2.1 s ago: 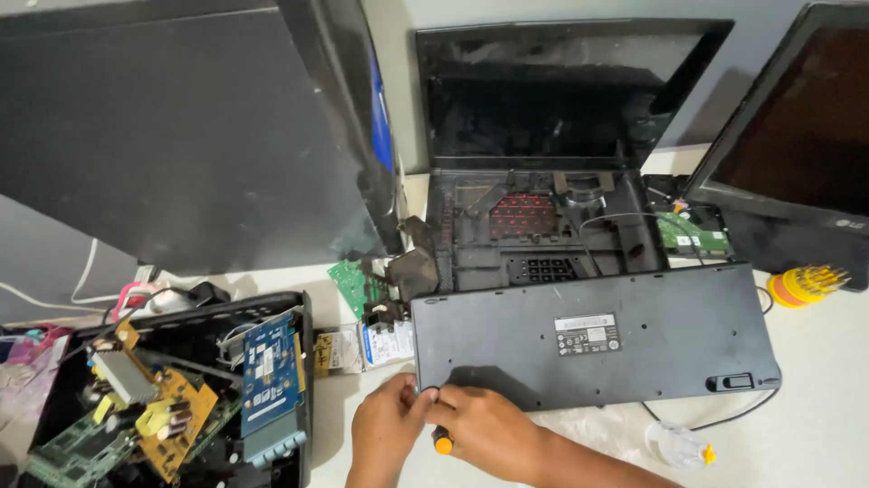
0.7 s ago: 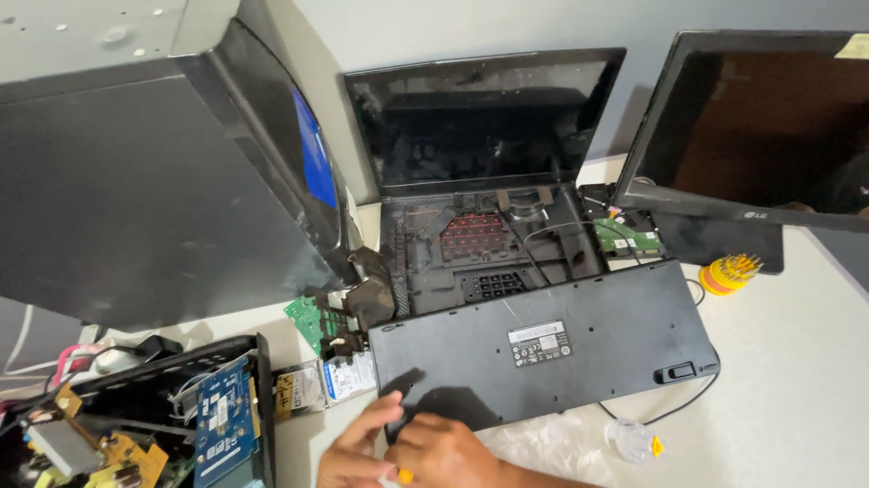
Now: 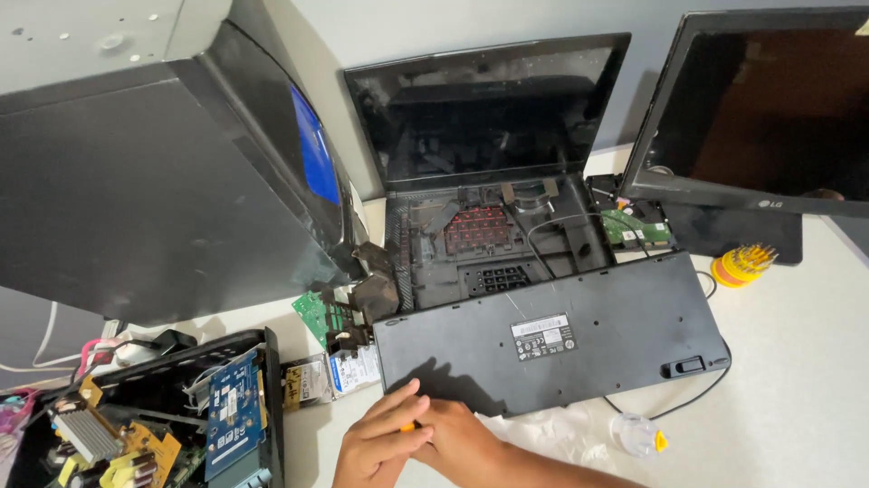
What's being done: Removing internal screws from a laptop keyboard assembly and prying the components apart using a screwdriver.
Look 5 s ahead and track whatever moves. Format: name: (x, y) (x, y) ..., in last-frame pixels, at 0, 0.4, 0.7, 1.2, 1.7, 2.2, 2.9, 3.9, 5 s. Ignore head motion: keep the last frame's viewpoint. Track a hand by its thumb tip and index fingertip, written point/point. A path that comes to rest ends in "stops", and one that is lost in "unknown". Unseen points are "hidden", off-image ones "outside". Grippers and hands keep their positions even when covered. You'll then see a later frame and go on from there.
orange and black screwdriver: (407, 427) (410, 438) (406, 433) (408, 452) (407, 456) (406, 459) (405, 453) (414, 416) (632, 359)
left hand: (417, 453)/(433, 428) (407, 448)/(413, 419) (397, 444)/(406, 431) (414, 475)/(412, 453) (419, 471)/(414, 441) (422, 458)/(403, 457) (424, 452)/(401, 451) (403, 442)/(408, 416) (519, 456)/(509, 449)
right hand: (400, 436)/(397, 426) (400, 451)/(400, 434) (398, 447)/(387, 414) (402, 459)/(401, 452) (411, 451)/(394, 440) (400, 460)/(408, 451) (400, 460)/(398, 450) (426, 426)/(401, 408) (639, 372)/(641, 337)

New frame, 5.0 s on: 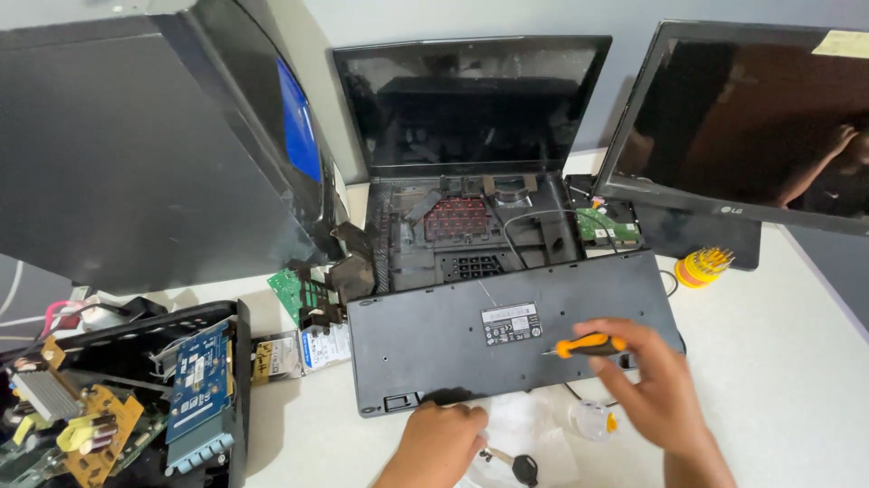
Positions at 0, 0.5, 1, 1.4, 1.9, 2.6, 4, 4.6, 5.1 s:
orange and black screwdriver: (587, 346) (556, 373) (547, 389) (542, 386) (536, 383) (531, 387) (539, 387) (545, 389) (537, 391)
left hand: (479, 440)/(470, 433) (500, 417)/(489, 409) (373, 362)/(346, 336) (371, 358)/(344, 333) (372, 359)/(344, 336) (519, 387)/(527, 351) (556, 401)/(541, 385) (542, 394)/(562, 381) (559, 416)/(549, 374)
right hand: (592, 359)/(596, 326) (562, 389)/(556, 366) (564, 402)/(542, 387) (534, 376)/(526, 343) (531, 397)/(550, 387) (526, 396)/(517, 377) (533, 395)/(549, 384) (537, 391)/(558, 399) (536, 396)/(523, 388)

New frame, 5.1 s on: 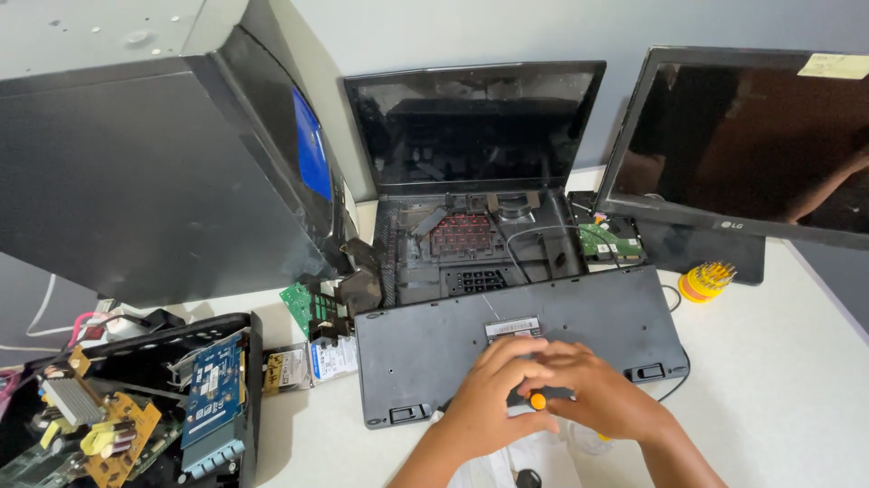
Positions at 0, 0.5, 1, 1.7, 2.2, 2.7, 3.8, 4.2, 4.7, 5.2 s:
orange and black screwdriver: (538, 399) (554, 393) (543, 395) (550, 394) (560, 362) (601, 360) (722, 325) (721, 340) (746, 340) (817, 348)
clear plastic cap with yellow loop: (588, 439) (588, 439) (588, 439) (588, 439) (588, 439) (588, 439) (698, 302) (690, 326) (712, 323) (710, 321)
left hand: (559, 422)/(548, 381) (543, 387)/(561, 389) (540, 400)/(567, 386) (541, 390)/(552, 387) (520, 397)/(528, 385) (525, 436)/(515, 442) (546, 390)/(518, 330) (489, 365)/(485, 333) (456, 362)/(452, 338) (432, 349)/(428, 332)
right hand: (538, 405)/(524, 396) (535, 412)/(547, 396) (553, 398)/(549, 391) (561, 394)/(538, 377) (563, 373)/(550, 343) (595, 363)/(594, 336) (678, 313)/(711, 296) (686, 341)/(709, 326) (696, 333)/(736, 333) (789, 315)/(820, 314)

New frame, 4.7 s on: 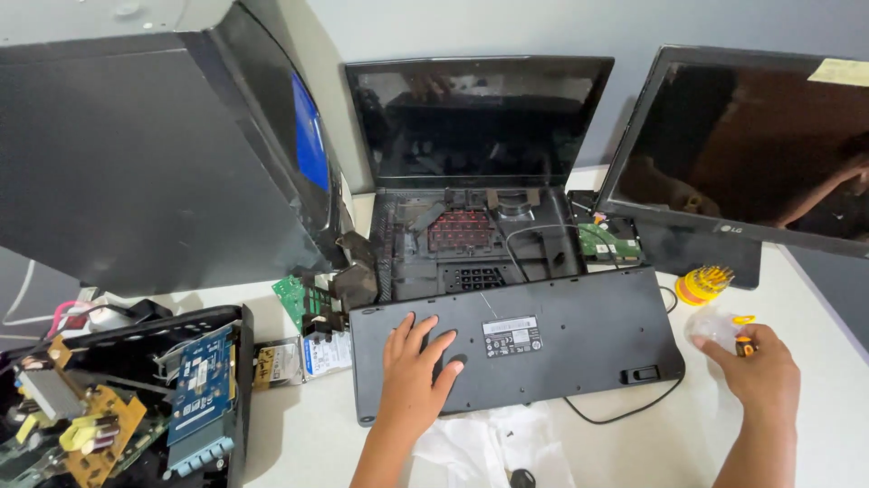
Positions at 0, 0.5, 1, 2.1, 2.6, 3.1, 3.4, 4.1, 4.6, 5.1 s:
orange and black screwdriver: (745, 347) (818, 358) (801, 261) (826, 326) (650, 383) (631, 375) (618, 382) (609, 404) (615, 421) (609, 409)
left hand: (457, 360)/(453, 336) (433, 346)/(429, 329) (426, 344)/(422, 331) (432, 346)/(424, 330) (508, 409)/(498, 352) stops
right hand: (697, 339)/(736, 340) (791, 324)/(822, 323) (767, 250)/(769, 254) (862, 293)/outside (623, 374)/(640, 384) (620, 381)/(637, 364) (605, 389)/(617, 373) (602, 404)/(611, 404) (604, 427)/(605, 422) (591, 410)/(616, 399)

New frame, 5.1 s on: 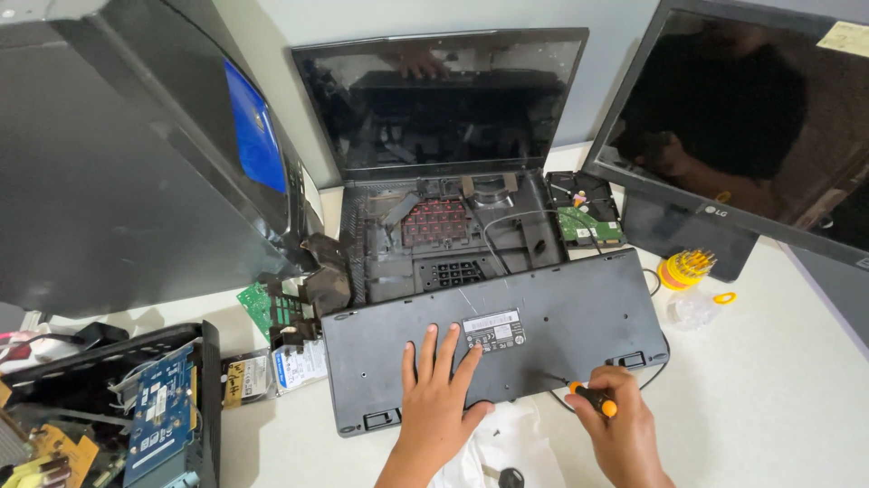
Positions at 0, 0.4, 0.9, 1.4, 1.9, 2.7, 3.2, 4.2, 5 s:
right hand: (574, 400)/(599, 386) (570, 397)/(573, 387) (563, 406)/(588, 395) (585, 415)/(582, 397) (591, 406)/(584, 398) (574, 408)/(583, 407) (591, 399)/(605, 395) (590, 406)/(604, 403) (594, 398)/(620, 379)

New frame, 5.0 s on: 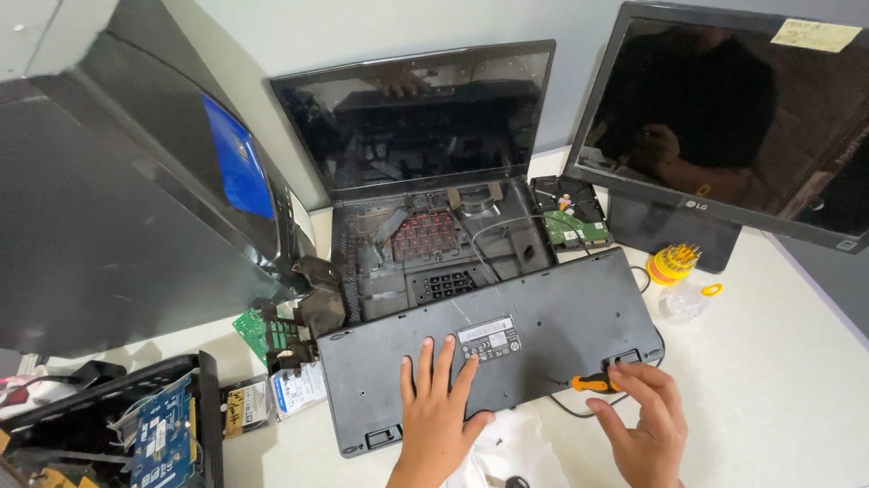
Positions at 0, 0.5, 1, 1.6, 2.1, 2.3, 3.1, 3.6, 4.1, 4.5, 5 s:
orange and black screwdriver: (596, 384) (606, 381) (626, 387) (652, 383) (648, 379) (651, 379) (693, 374) (671, 326) (654, 308) stops
left hand: (494, 412)/(475, 358) (531, 412)/(525, 367) (549, 387)/(566, 379) (547, 381)/(555, 384) (557, 378)/(555, 384) (557, 372)/(556, 381) (529, 438)/(523, 438) (386, 383)/(375, 381) (338, 399)/(299, 378) (337, 398)/(308, 378) (336, 398)/(315, 378)
right hand: (594, 397)/(617, 377) (611, 397)/(620, 380) (646, 396)/(646, 384) (669, 396)/(681, 379) (665, 389)/(677, 372) (669, 392)/(680, 373) (704, 379)/(729, 372) (675, 331)/(694, 319) (660, 314)/(663, 295) (662, 323)/(662, 307) (667, 304)/(678, 308)

